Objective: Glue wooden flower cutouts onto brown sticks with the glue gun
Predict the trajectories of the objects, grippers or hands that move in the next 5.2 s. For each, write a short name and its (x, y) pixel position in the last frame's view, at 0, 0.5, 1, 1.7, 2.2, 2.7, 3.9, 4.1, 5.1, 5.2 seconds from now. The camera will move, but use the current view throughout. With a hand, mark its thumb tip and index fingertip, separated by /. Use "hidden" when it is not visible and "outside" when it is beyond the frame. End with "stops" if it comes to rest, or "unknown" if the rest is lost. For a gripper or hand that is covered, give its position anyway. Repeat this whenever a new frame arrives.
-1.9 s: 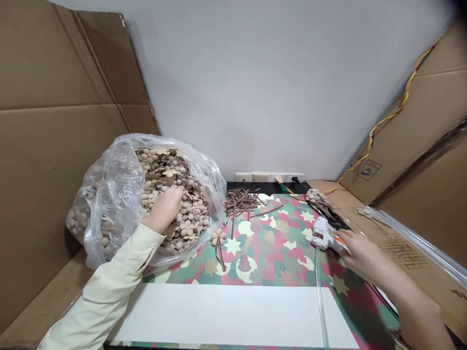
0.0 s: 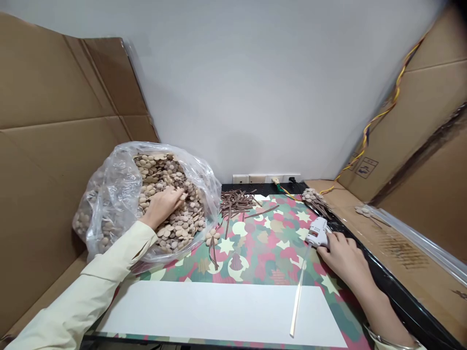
white hot glue gun: (320, 234) (320, 235) (323, 231) (332, 224) (298, 225) (292, 254) (272, 245) (269, 244) stops
wooden flower cutout: hidden (185, 177) (281, 198) (266, 208) (233, 226) (231, 236) (212, 219) (209, 217) (204, 214) (206, 214)
left hand: (183, 198)/(183, 196) (186, 178)/(189, 177) (286, 200)/(280, 202) (278, 188)/(277, 194) (233, 222)/(237, 225) (231, 229)/(235, 234) unknown
right hand: (324, 244)/(328, 240) (324, 245)/(327, 239) (326, 244)/(325, 238) (335, 236)/(333, 230) (298, 234)/(288, 237) (301, 275)/(295, 269) (230, 206)/(230, 209) (232, 192)/(233, 195) (242, 221)/(229, 220) (239, 211)/(230, 212)

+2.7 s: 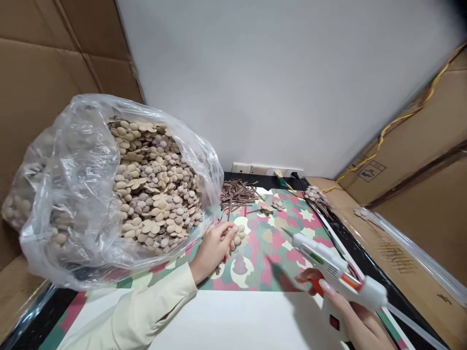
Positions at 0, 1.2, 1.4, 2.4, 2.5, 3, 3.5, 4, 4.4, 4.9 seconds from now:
white hot glue gun: (337, 275) (309, 261) (304, 259) (304, 259) (304, 259) (304, 259) (304, 259) (307, 249) (363, 265) (298, 293)
wooden flower cutout: (238, 236) (214, 214) (209, 210) (206, 208) (209, 208) (233, 231) (230, 229) (236, 232) (237, 234) (240, 241)
thin brown stick: hidden hidden (201, 247) (199, 256) (199, 257) hidden hidden hidden hidden hidden
right hand: (322, 289)/(310, 278) (232, 199)/(231, 202) (238, 182)/(238, 186) (247, 217)/(231, 214) (247, 207)/(235, 207) (241, 258)/(249, 267) (383, 259)/(375, 262) (311, 253)/(307, 247) (331, 255)/(331, 268) (280, 287)/(272, 298)

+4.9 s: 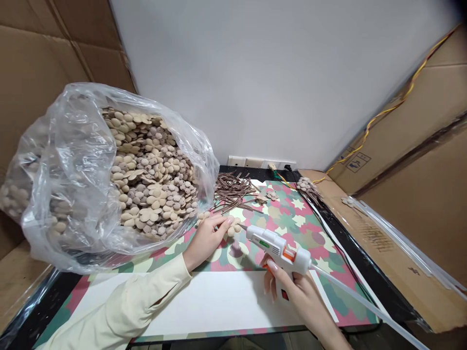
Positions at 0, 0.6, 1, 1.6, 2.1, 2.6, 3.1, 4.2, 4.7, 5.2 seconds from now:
white hot glue gun: (281, 253) (276, 251) (277, 251) (278, 251) (279, 251) (279, 254) (293, 255) (281, 254) stops
right hand: (271, 263)/(264, 274) (267, 263)/(257, 279) (267, 264)/(266, 295) (268, 262)/(272, 296) (267, 264)/(275, 299) (268, 267)/(277, 301) (279, 268)/(285, 300) (269, 267)/(279, 301) stops

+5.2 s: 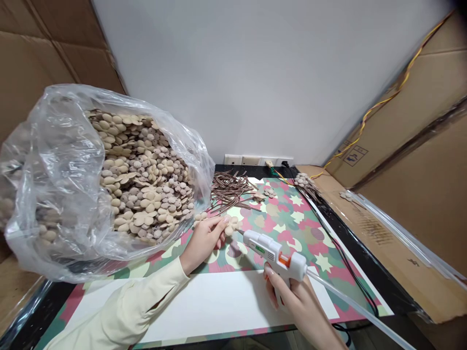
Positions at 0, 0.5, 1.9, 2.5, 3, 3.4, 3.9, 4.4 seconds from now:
white hot glue gun: (277, 256) hidden hidden (326, 231) stops
wooden flower cutout: (231, 226) (230, 225) (223, 222) (235, 237) (240, 241) stops
thin brown stick: hidden hidden (233, 235) (239, 224) (239, 255) stops
left hand: (229, 220)/(231, 233) (228, 217)/(226, 234) (223, 214)/(232, 219) (235, 227)/(244, 234) (240, 232)/(245, 243) (242, 233)/(243, 247) (242, 235)/(246, 245) (241, 232)/(242, 249)

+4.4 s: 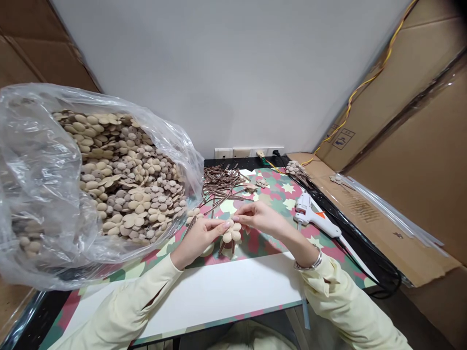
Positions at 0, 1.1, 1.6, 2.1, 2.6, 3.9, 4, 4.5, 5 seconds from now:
wooden flower cutout: (232, 232) (234, 234) (234, 234) (217, 210) (226, 218) stops
thin brown stick: (233, 247) (235, 248) (235, 247) (239, 227) (229, 233) (232, 239) (233, 239) (235, 237) (234, 236)
left hand: (231, 224)/(234, 240) (233, 225)/(236, 242) (233, 226)/(238, 237) (217, 209)/(224, 208) (224, 218)/(227, 221) (225, 213)/(230, 216) (226, 214)/(231, 216) (227, 217)/(226, 219) (227, 217)/(225, 221)
right hand: (234, 218)/(233, 225) (235, 216)/(236, 224) (236, 216)/(236, 221) (245, 216)/(246, 222) (233, 220)/(231, 226) (231, 223)/(239, 212) (230, 223)/(239, 212) (231, 225)/(237, 210) (231, 224)/(234, 209)

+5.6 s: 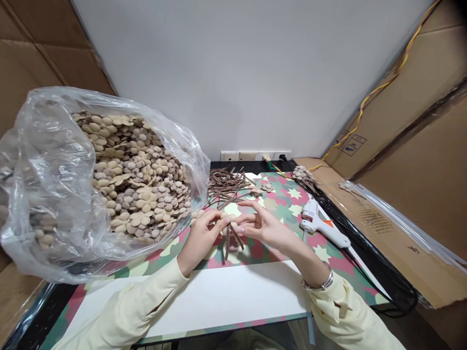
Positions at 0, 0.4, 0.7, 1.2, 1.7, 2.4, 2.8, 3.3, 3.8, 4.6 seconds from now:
wooden flower cutout: (231, 223) (231, 223) (232, 224) (231, 225) (229, 227) (217, 207) (217, 208) (219, 211) (224, 218) (306, 170)
thin brown stick: (228, 243) (230, 243) (232, 244) (231, 244) (232, 246) (217, 221) (221, 227) (224, 232) (222, 239) (215, 213)
thin brown stick: (238, 238) (241, 240) (243, 241) (236, 241) (230, 234) (223, 224) (227, 223) (230, 226) (228, 233) hidden
left hand: (230, 219)/(231, 223) (229, 217)/(232, 223) (233, 221)/(234, 224) (233, 223)/(233, 226) (231, 220)/(231, 222) (217, 204)/(225, 206) (217, 205)/(226, 206) (220, 209)/(229, 210) (223, 213)/(224, 207) (214, 209)/(215, 212)
right hand: (239, 227)/(238, 207) (236, 226)/(239, 208) (237, 227)/(240, 210) (236, 227)/(240, 210) (229, 232)/(235, 208) (243, 230)/(238, 226) (261, 216)/(257, 222) (255, 212)/(258, 225) (249, 215)/(242, 216) (308, 173)/(306, 179)

